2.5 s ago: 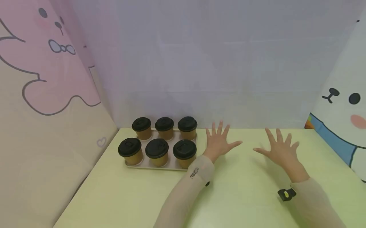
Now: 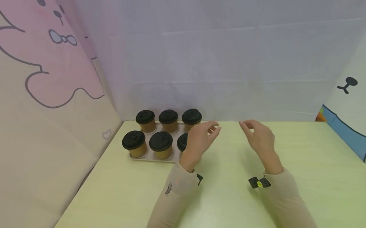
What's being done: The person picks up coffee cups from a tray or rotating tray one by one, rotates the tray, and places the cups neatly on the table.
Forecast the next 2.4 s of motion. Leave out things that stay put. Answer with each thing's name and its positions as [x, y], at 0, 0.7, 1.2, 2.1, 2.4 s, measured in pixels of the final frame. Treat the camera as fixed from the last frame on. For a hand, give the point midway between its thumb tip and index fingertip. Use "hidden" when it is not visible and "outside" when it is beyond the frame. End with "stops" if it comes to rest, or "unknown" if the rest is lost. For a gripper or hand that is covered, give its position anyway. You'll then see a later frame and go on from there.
left hand: [219, 127] [183, 125] [172, 130] [161, 126] [160, 126]
right hand: [242, 123] [235, 121] [230, 124] [218, 126] [206, 130]

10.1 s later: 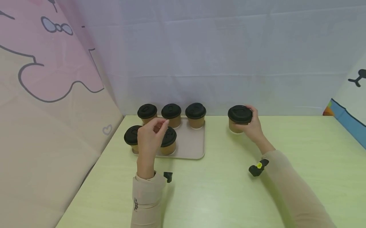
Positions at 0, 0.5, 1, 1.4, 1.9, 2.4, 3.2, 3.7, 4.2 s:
brown paper coffee cup with black lid: [240, 118] [260, 119] [267, 119] [273, 119] [277, 120] [283, 121] [295, 121] stops
right hand: [240, 115] [260, 114] [268, 113] [274, 114] [278, 115] [285, 115] [298, 115] stops

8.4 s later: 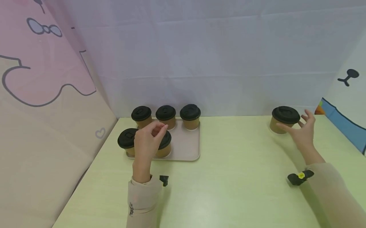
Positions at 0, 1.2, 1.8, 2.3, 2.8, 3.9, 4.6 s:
left hand: [165, 127] [170, 127] [168, 125] [169, 125] [169, 126] [159, 124] [156, 129]
right hand: [294, 115] [292, 111] [281, 112] [271, 117] [278, 116] [275, 118] [276, 120]

